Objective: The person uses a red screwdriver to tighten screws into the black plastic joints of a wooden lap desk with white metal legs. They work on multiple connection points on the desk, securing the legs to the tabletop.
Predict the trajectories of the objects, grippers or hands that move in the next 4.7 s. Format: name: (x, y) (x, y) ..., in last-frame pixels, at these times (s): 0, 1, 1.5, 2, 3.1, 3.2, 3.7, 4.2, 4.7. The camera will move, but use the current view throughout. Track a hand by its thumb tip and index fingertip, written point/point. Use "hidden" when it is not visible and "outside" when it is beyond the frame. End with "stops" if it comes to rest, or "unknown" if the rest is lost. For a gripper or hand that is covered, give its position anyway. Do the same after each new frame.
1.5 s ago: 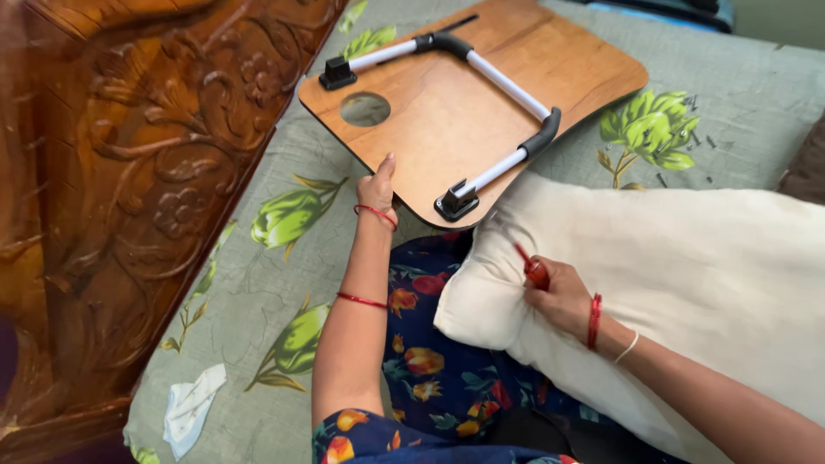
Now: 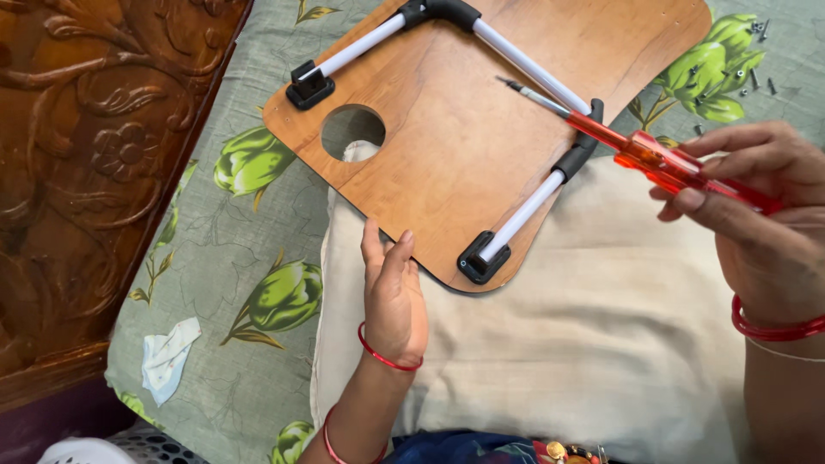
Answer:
red screwdriver: (644, 153) (635, 40) (592, 53) (526, 73) (543, 136) (545, 139) (552, 153) (573, 158) (571, 151)
wooden lap desk top: (483, 110) (495, 121) (501, 98) (503, 90) stops
white U-shaped leg frame with black joints: (528, 66) (539, 85) (543, 74) (538, 65) stops
small dark screw: (504, 81) (518, 37) (523, 21) hidden (438, 112) (441, 116) (457, 128) (444, 158) (457, 157)
left hand: (407, 239)/(378, 214) (452, 157)/(436, 125) (457, 161)/(438, 123) (459, 162)/(441, 125) (422, 116)/(434, 109) (429, 119)/(434, 111) (453, 123)/(447, 118) (437, 151)/(440, 141) (446, 158)/(453, 140)
right hand: (688, 187)/(712, 179) (701, 42)/(709, 40) (621, 65)/(620, 56) (535, 107)/(534, 92) (602, 143)/(593, 134) (604, 146)/(594, 140) (601, 164)/(593, 154) (630, 152)/(646, 122) (634, 143)/(645, 116)

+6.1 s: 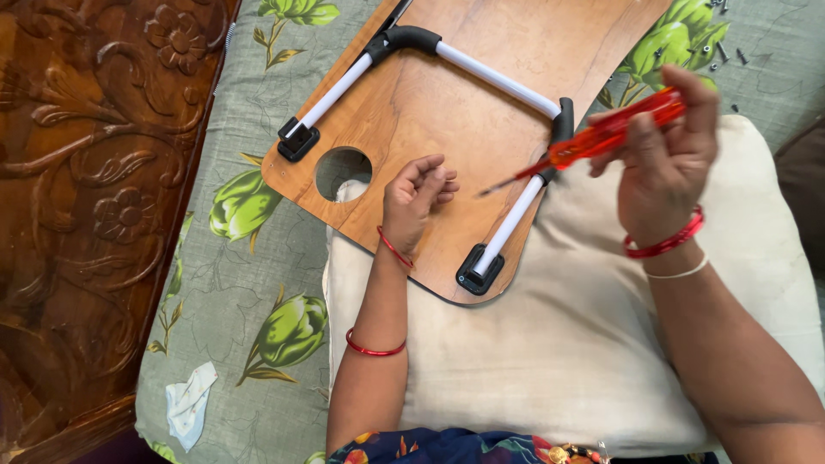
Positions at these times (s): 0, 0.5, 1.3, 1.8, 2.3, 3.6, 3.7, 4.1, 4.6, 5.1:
red screwdriver: (583, 144) (584, 179) (560, 198) (557, 205) (553, 198) (537, 208) (535, 201) (539, 204) (546, 201) (550, 202)
small dark screw: (481, 195) (515, 238) (515, 245) (517, 240) hidden hidden hidden hidden hidden hidden
left hand: (440, 171)/(444, 159) (471, 190)/(470, 173) (473, 194)/(471, 177) (486, 201)/(495, 189) (520, 242)/(536, 217) (518, 242)/(502, 237) (515, 250)/(509, 237) (515, 245)/(520, 238) stops
right hand: (647, 113)/(663, 75) (616, 160)/(633, 109) (576, 189)/(577, 140) (579, 210)/(577, 171) (537, 197)/(590, 165) (515, 239)/(515, 202) (516, 232)/(520, 208) (542, 231)/(532, 188) (532, 233)/(523, 189) (511, 224)/(520, 194)

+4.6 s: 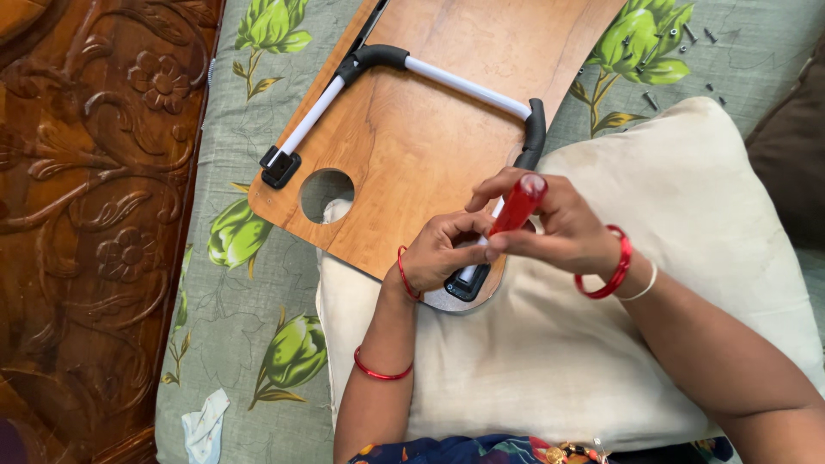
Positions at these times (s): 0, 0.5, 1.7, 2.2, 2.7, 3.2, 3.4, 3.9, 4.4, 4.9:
red screwdriver: (517, 208) (521, 208) (499, 217) (501, 250) (495, 275) (500, 296) (500, 302) (496, 299) (495, 284) (529, 272)
left hand: (495, 252)/(501, 241) (496, 250)/(500, 239) (492, 263)/(499, 257) (496, 279)/(510, 268) (490, 285)/(501, 267) (490, 308)/(488, 286) (488, 318)/(485, 291) (484, 309)/(482, 287) (487, 312)/(480, 286) (482, 307)/(475, 281)
right hand: (501, 243)/(487, 200) (483, 235)/(488, 205) (492, 246)/(484, 184) (521, 260)/(492, 251) (504, 300)/(471, 277) (532, 303)/(500, 292) (519, 309)/(507, 291) (528, 300)/(483, 281) (504, 301)/(511, 269) (550, 288)/(545, 269)

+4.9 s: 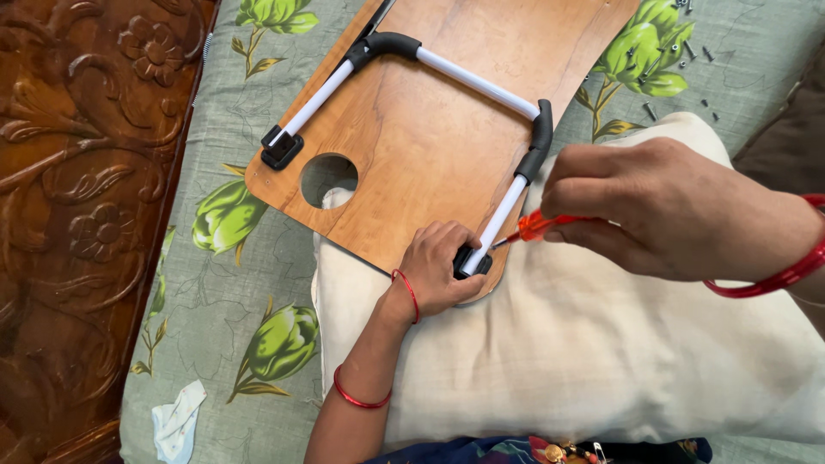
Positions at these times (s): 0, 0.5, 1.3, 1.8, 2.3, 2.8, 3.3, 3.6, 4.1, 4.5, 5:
red screwdriver: (539, 224) (571, 179) (627, 209) (596, 200) (595, 194) (598, 204) (588, 190) (568, 182) (529, 145) (512, 128) (469, 133)
white U-shaped leg frame with black joints: (477, 82) (477, 82) (496, 88) (492, 85) (485, 88) (491, 92) (495, 95) (483, 87) (474, 80) (419, 85) (429, 86)
small dark screw: (496, 245) (507, 217) (518, 264) (503, 251) (497, 253) (500, 261) (488, 252) (500, 250) (434, 184) (414, 171) (379, 167)
left hand: (477, 276)/(471, 251) (469, 285)/(465, 251) (468, 292)/(476, 254) (474, 294)/(483, 249) (478, 287)/(475, 245) (459, 296)/(475, 239) (467, 300)/(473, 238) (463, 298)/(472, 240) (469, 298)/(473, 246) (479, 292)/(474, 246) (502, 296)/(477, 255)
right hand: (558, 240)/(554, 222) (579, 179)/(586, 141) (702, 155)/(682, 174) (654, 157)/(657, 127) (650, 150)/(657, 120) (654, 156)/(658, 128) (650, 134)/(650, 111) (606, 125)/(591, 122) (568, 108)/(563, 104) (564, 85)/(563, 74) (518, 98)/(515, 89)

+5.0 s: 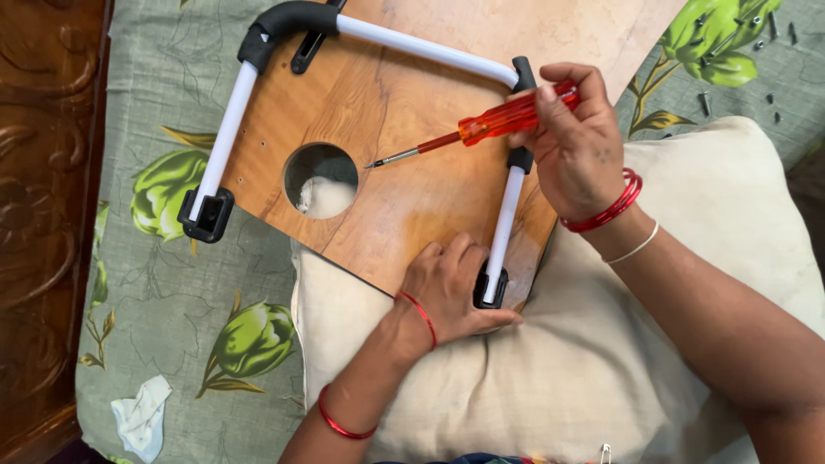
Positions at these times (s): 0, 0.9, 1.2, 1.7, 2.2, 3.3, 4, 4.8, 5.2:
red screwdriver: (483, 126) (661, 212) (606, 270) (581, 280) (567, 294) (560, 277) (555, 248) (546, 286) (576, 291)
white U-shaped leg frame with black joints: (428, 49) (483, 48) (476, 53) (475, 52) (476, 59) (476, 65) (482, 54) stops
small dark screw: (370, 166) (512, 263) (508, 285) (508, 283) (515, 299) hidden hidden hidden hidden
left hand: (511, 318)/(484, 269) (505, 324)/(492, 262) (506, 324)/(492, 260) (505, 324)/(491, 257) (505, 320)/(490, 259) (502, 305)/(484, 256) (523, 269)/(521, 245) (518, 267)/(525, 253) (519, 276)/(525, 253)
right hand: (552, 89)/(546, 74) (783, 190)/(803, 119) (651, 280)/(690, 216) (581, 302)/(607, 240) (600, 302)/(569, 256) (523, 265)/(579, 250) (552, 264)/(558, 215) (514, 297)/(523, 256) (583, 318)/(539, 287)

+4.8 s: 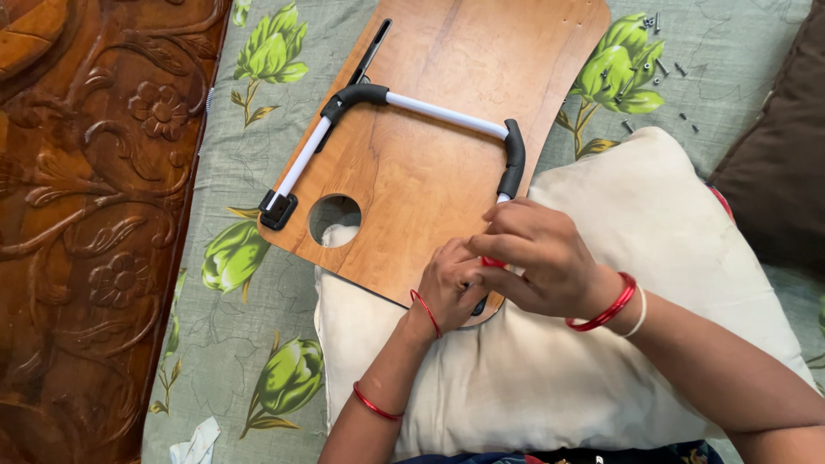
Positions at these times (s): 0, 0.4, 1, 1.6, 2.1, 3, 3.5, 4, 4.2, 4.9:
red screwdriver: (492, 262) (507, 257) (508, 265) (502, 251) (532, 311) (517, 261) (518, 262) (524, 268) (527, 266) (507, 266)
left hand: (497, 273)/(503, 261) (500, 281)/(503, 261) (501, 280)/(503, 263) (505, 303)/(501, 248) (505, 294)/(497, 248) (514, 310)/(495, 240) (514, 311)/(499, 243) (514, 309)/(503, 252) (515, 304)/(504, 251) (511, 283)/(508, 253)
right hand: (468, 273)/(471, 240) (515, 276)/(481, 259) (494, 323)/(462, 293) (452, 251)/(459, 250) (478, 328)/(484, 332) (480, 285)/(483, 292) (477, 266)/(476, 277) (484, 258)/(479, 265) (490, 247)/(483, 256) (518, 224)/(505, 229)

